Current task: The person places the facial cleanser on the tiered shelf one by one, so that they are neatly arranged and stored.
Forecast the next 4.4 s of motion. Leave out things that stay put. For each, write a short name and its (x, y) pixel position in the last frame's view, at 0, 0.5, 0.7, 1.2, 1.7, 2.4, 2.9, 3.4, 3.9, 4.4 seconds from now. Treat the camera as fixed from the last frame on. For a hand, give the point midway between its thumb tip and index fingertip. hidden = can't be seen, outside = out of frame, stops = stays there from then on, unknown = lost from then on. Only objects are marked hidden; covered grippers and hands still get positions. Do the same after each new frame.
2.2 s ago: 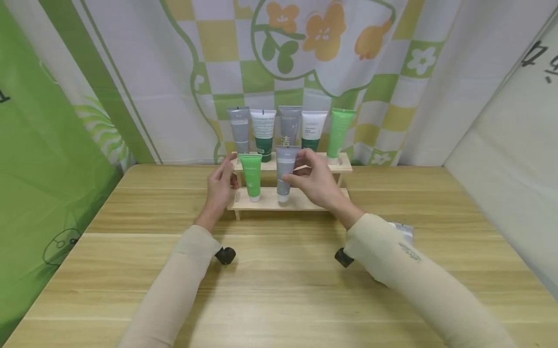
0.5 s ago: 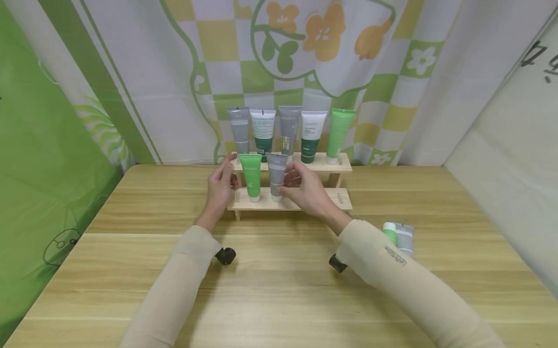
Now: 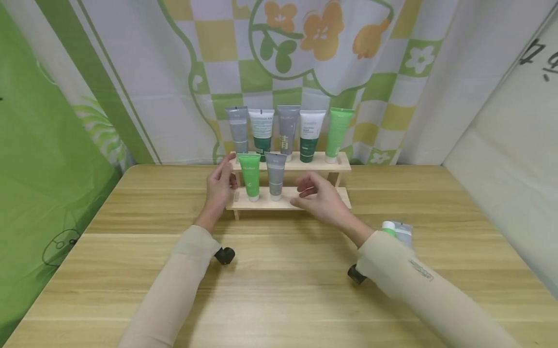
gray facial cleanser tube: (404, 238) (404, 238) (404, 238) (404, 238) (404, 238) (402, 249) (399, 248) (398, 246) (386, 232) (355, 217)
right hand: (298, 192) (332, 203) (350, 209) (394, 225) (416, 243) (404, 240) (399, 238) (401, 236) (389, 224) (360, 209)

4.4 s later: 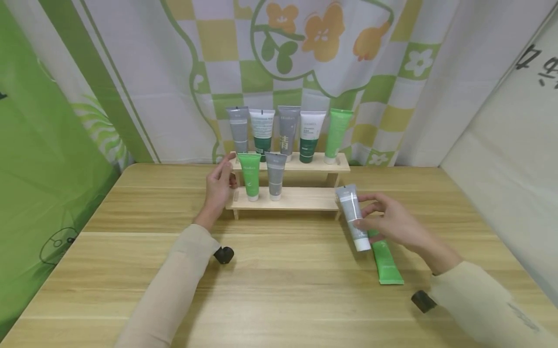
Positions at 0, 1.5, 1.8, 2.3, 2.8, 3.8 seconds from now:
gray facial cleanser tube: (354, 217) (303, 174) stops
right hand: (358, 210) (311, 172) (308, 174) (308, 175) (308, 179) (361, 226)

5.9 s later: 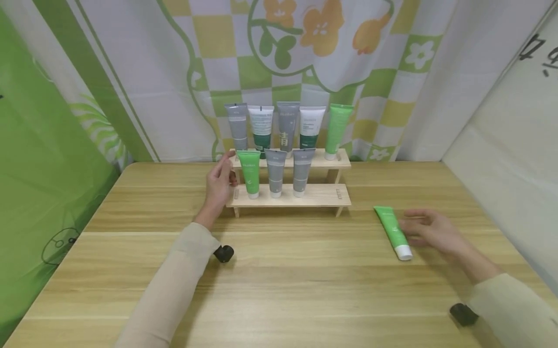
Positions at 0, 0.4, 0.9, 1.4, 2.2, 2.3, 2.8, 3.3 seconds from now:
green facial cleanser tube: (393, 232) (391, 232) (388, 233) (382, 229) (346, 189) (341, 184) (332, 168) (327, 172)
right hand: (403, 217) (393, 221) (387, 223) (382, 218) (352, 182) (347, 177) (339, 166) (335, 170)

